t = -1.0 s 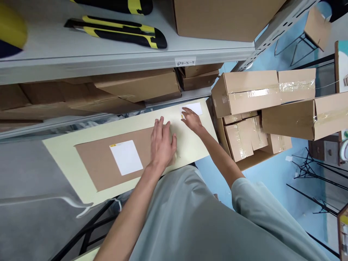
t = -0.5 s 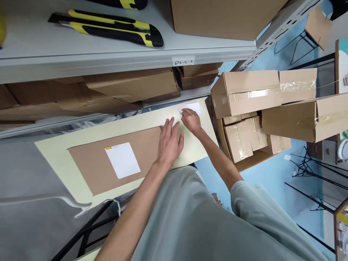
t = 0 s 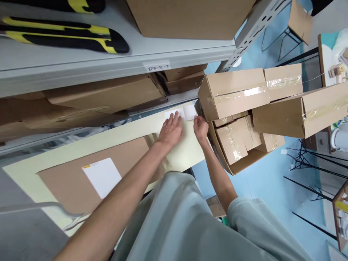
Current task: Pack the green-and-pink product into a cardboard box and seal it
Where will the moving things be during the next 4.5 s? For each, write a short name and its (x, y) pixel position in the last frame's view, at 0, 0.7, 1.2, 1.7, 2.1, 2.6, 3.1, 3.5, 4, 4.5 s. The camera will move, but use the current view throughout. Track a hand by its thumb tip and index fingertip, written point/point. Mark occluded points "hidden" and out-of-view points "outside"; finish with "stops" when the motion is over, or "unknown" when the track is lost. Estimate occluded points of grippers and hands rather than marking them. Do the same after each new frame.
white label with yellow corner mark: (188, 112) (193, 117) (194, 117) (193, 114) (194, 116) (199, 124) (200, 150) (95, 198) outside outside
left hand: (180, 130)/(182, 117) (184, 126)/(186, 112) (184, 127)/(186, 112) (184, 127)/(187, 112) (182, 126)/(187, 113) (187, 130)/(188, 112) (164, 170)/(169, 153) (57, 260)/(87, 210) outside outside
right hand: (195, 116)/(193, 120) (199, 124)/(195, 128) (199, 124)/(195, 129) (198, 120)/(193, 123) (199, 124)/(196, 129) (203, 134)/(198, 138) (192, 164)/(190, 164) (101, 225)/(106, 221) outside outside

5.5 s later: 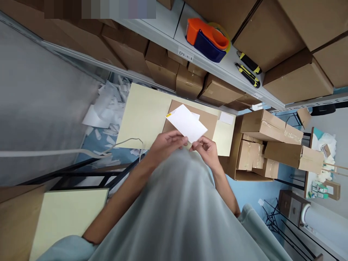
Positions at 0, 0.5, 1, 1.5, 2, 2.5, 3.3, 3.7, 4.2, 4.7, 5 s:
white label with yellow corner mark: (186, 123) (200, 127) (203, 125) (183, 131) (174, 140) (157, 128) (162, 119) (175, 124) (196, 135) (200, 140) (193, 138)
left hand: (189, 137)/(185, 138) (192, 148)/(191, 148) (191, 145)/(187, 148) (185, 143)/(186, 147) (162, 140)/(163, 144) (109, 113)/(111, 113) (90, 71)/(68, 56) (154, 120)/(165, 125) (190, 134)/(186, 137) (197, 140)/(191, 142) (190, 138)/(186, 139)
right hand: (192, 143)/(194, 147) (200, 139)/(199, 141) (200, 137)/(199, 138) (189, 144)/(187, 145) (182, 139)/(182, 143) (176, 134)/(177, 140) (171, 125)/(176, 132) (177, 139)/(175, 139) (184, 154)/(182, 153) (207, 143)/(206, 146) (199, 148)/(199, 151)

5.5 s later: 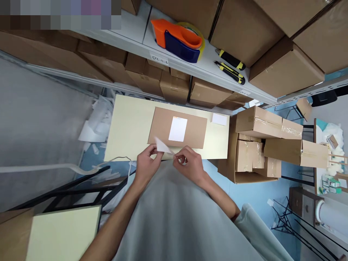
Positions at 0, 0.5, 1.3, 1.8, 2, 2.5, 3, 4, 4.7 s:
white label with yellow corner mark: (163, 146) (178, 130) (177, 129) (177, 128) (177, 129) (177, 129) (176, 130) (170, 128) (170, 128)
left hand: (163, 149)/(162, 149) (171, 132)/(171, 134) (172, 129)/(172, 133) (172, 129)/(171, 132) (172, 129)/(170, 131) (173, 129)/(171, 131) (172, 129)/(170, 131) (174, 127)/(178, 117) (171, 133)/(175, 123)
right hand: (174, 158)/(175, 160) (186, 131)/(187, 134) (187, 130)/(186, 133) (186, 131)/(186, 133) (186, 131)/(185, 133) (186, 131)/(185, 133) (186, 131)/(186, 133) (179, 128)/(180, 117) (176, 134)/(178, 124)

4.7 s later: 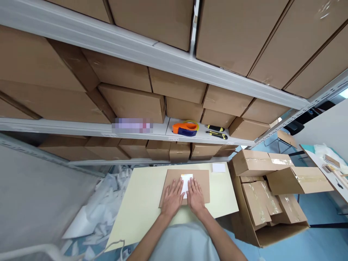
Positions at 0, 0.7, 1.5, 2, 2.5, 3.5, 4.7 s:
orange and blue tape dispenser: (185, 128) (185, 128) (185, 128) (181, 128) (182, 134) (195, 204) (236, 197)
left hand: (183, 191)/(184, 180) (183, 186)/(186, 174) (184, 157)/(184, 148) (177, 139)/(177, 129) (178, 152)/(179, 143) (178, 211)/(179, 194) (230, 211)/(238, 198)
right hand: (187, 190)/(187, 180) (187, 185)/(187, 175) (190, 154)/(189, 145) (184, 135)/(186, 126) (183, 140)/(185, 134) (189, 217)/(193, 207) (236, 207)/(234, 205)

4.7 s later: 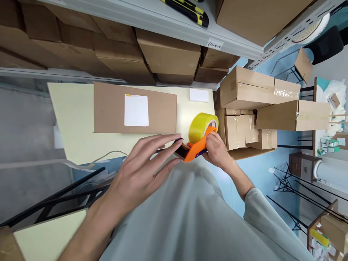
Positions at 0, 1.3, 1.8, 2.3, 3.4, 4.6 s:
orange and blue tape dispenser: (198, 138) (183, 151) (201, 136) (197, 130) (199, 133) (194, 137)
left hand: (176, 159)/(190, 145) (170, 151)/(169, 143) (162, 140)/(162, 137) (160, 134)/(162, 134) (162, 140)/(164, 140) (159, 129)/(162, 128)
right hand: (199, 146)/(197, 145) (186, 161)/(191, 156) (203, 143)/(206, 138) (196, 136)/(200, 131) (199, 140)/(202, 134) (192, 145)/(195, 141)

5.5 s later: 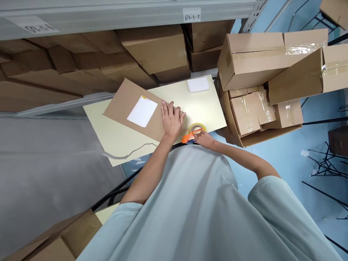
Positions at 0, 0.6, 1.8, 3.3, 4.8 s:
flat brown cardboard box: (141, 111) (146, 115) (142, 116) (131, 126) (135, 132)
white label with yellow corner mark: (142, 112) (146, 116) (140, 113) (132, 127) (129, 135)
orange and blue tape dispenser: (193, 134) (196, 115) (185, 134) (180, 128) (176, 126)
left hand: (184, 113)/(183, 109) (182, 131)/(182, 128) (174, 109)/(175, 100) (167, 122)/(166, 114) (164, 108)/(164, 105)
right hand: (197, 140)/(196, 135) (200, 120)/(199, 118) (189, 139)/(186, 135) (185, 133)/(182, 132) (181, 130)/(178, 127)

